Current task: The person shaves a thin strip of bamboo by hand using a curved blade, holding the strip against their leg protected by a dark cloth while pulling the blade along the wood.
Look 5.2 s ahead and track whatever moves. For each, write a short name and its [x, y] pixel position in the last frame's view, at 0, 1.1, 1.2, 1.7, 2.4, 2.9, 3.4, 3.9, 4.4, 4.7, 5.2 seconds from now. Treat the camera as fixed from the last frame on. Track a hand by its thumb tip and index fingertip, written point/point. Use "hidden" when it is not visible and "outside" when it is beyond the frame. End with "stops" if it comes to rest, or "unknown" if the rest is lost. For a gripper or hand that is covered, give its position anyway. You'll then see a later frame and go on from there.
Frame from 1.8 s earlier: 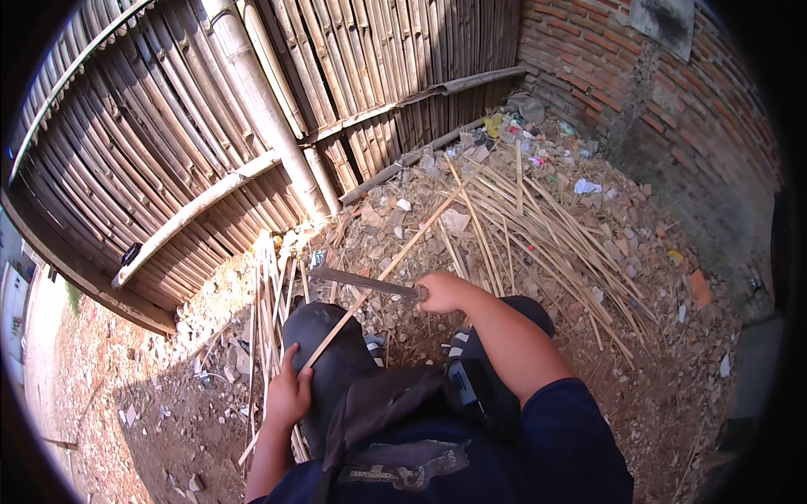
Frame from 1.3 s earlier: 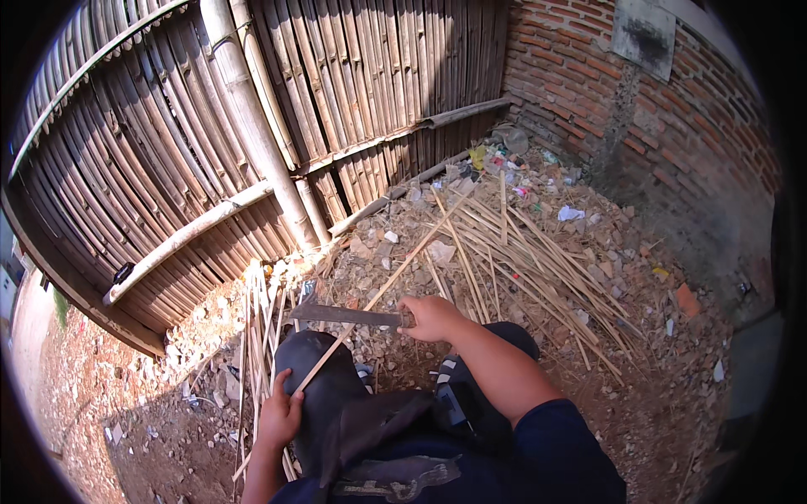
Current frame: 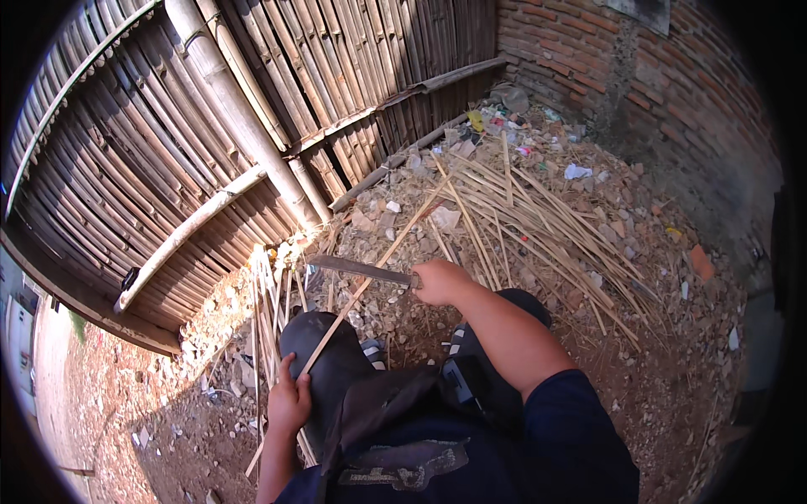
curved metal blade: [366, 270] [356, 292] [363, 278] [361, 285] [360, 285] [360, 285] [360, 285] [360, 285] [370, 270] [370, 277] [373, 267]

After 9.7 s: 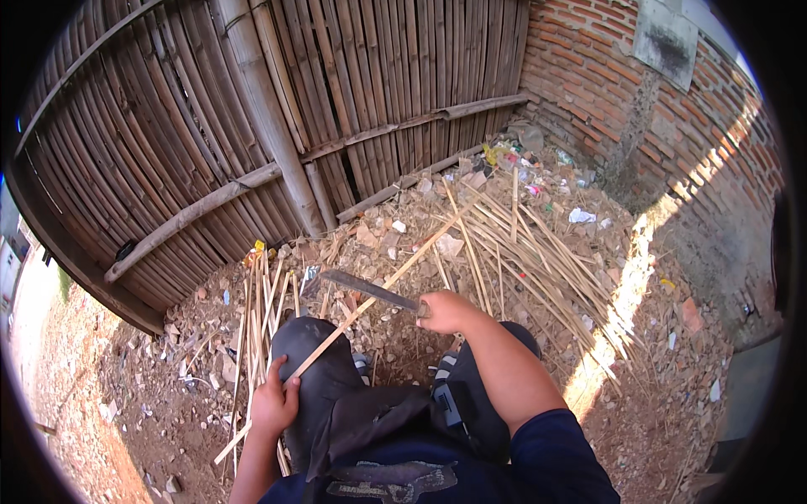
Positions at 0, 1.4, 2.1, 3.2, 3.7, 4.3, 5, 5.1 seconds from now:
curved metal blade: [377, 291] [366, 298] [395, 278] [367, 313] [363, 315] [363, 311] [365, 306] [375, 295]
right hand: [420, 325]/[423, 311] [424, 326]/[419, 311] [436, 312]/[437, 303] [432, 328]/[426, 314] [421, 331]/[420, 318] [419, 335]/[418, 320] [421, 331]/[417, 316] [426, 326]/[424, 312]

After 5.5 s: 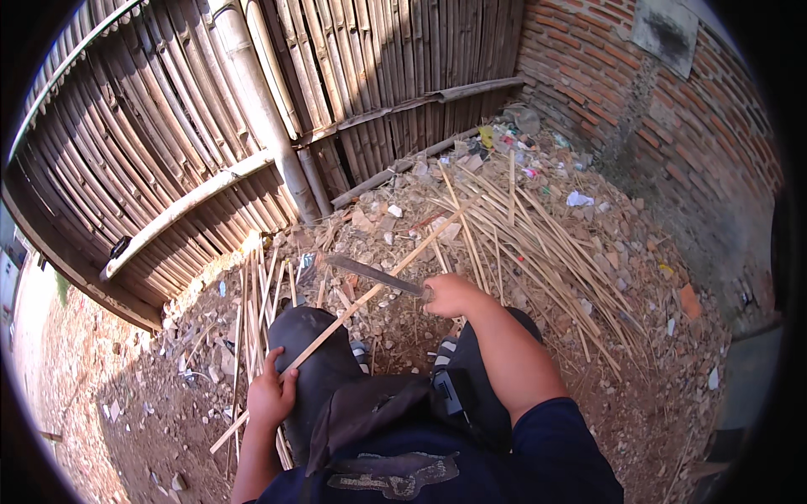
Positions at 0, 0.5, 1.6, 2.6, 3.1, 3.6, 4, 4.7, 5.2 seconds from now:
curved metal blade: [378, 275] [372, 283] [371, 282] [374, 284] [372, 288] [376, 278] [368, 288] [397, 256] [396, 259]

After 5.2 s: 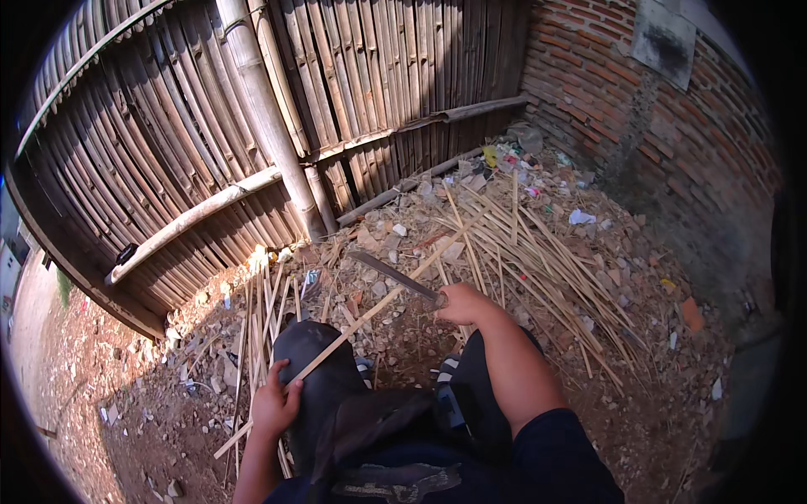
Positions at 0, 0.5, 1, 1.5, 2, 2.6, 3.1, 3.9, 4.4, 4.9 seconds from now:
curved metal blade: [400, 277] [365, 311] [384, 293] [374, 302] stops
right hand: [434, 320]/[438, 305] [421, 338]/[418, 321] [428, 327]/[432, 309] [422, 335]/[424, 315] stops

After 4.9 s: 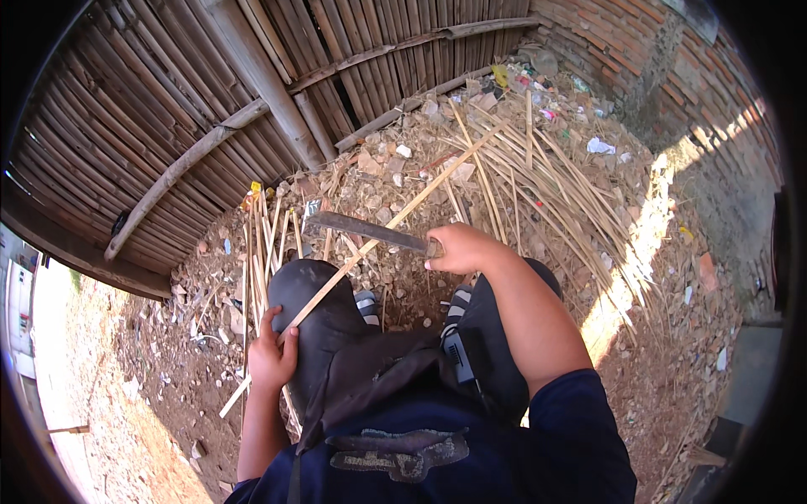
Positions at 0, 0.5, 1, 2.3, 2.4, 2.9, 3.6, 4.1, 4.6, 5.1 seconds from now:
curved metal blade: [378, 232] [377, 232] [379, 239] [403, 205] [383, 229] [395, 215] [383, 228] [391, 220] [385, 224] [383, 225]
right hand: [429, 269]/[433, 250] [429, 269]/[432, 248] [437, 271]/[437, 249] [444, 251]/[449, 228] [435, 264]/[437, 241] [442, 256]/[444, 234] [436, 264]/[437, 240] [439, 262]/[442, 241] [435, 267]/[438, 243] [432, 265]/[434, 242]

